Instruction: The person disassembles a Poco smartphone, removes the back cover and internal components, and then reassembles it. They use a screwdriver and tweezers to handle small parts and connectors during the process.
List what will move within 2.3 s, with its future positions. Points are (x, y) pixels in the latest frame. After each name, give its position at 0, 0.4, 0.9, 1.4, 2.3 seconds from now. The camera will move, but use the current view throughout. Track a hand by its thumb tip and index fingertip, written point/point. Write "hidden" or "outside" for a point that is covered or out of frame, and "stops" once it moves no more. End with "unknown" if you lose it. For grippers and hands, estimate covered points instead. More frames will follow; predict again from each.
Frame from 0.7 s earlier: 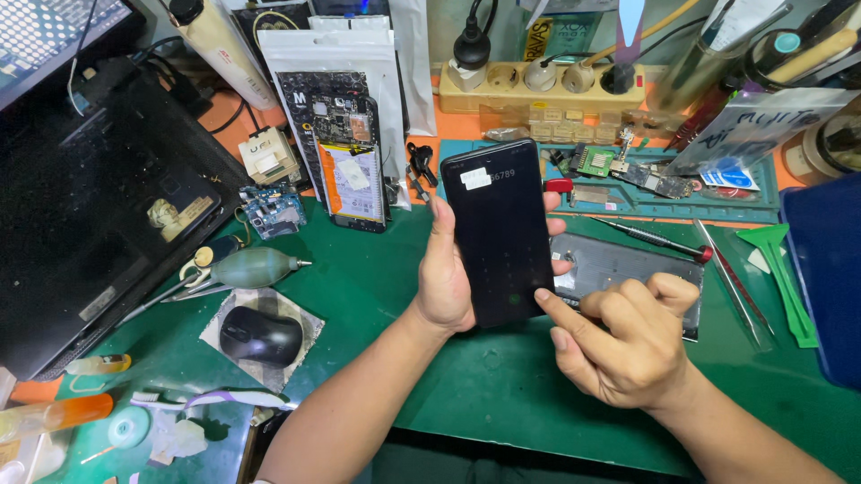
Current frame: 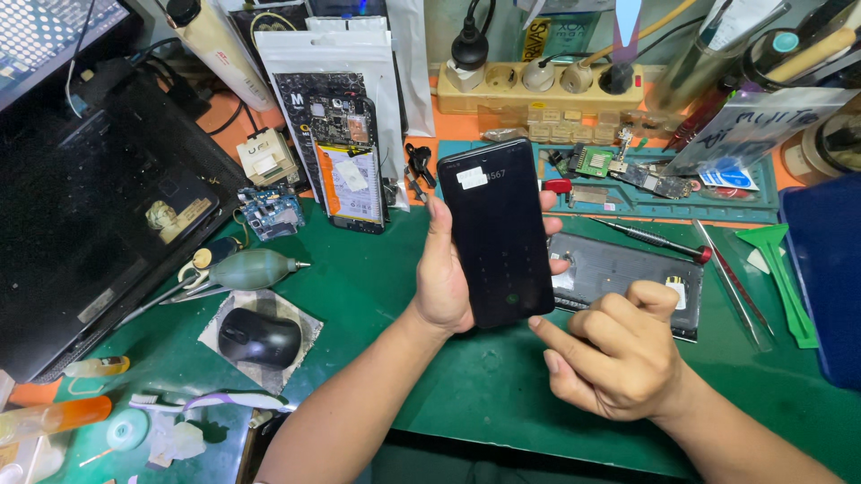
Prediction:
black smartphone with white sticker: (496, 234) (543, 279) (522, 252) stops
left hand: (433, 200)/(534, 182) (508, 231)/(562, 246) (464, 202)/(566, 215) (467, 207)/(569, 218) (465, 213)/(566, 220)
right hand: (552, 353)/(534, 324) (570, 315)/(600, 230) (572, 352)/(552, 291) (542, 360)/(528, 309) (564, 331)/(553, 292)

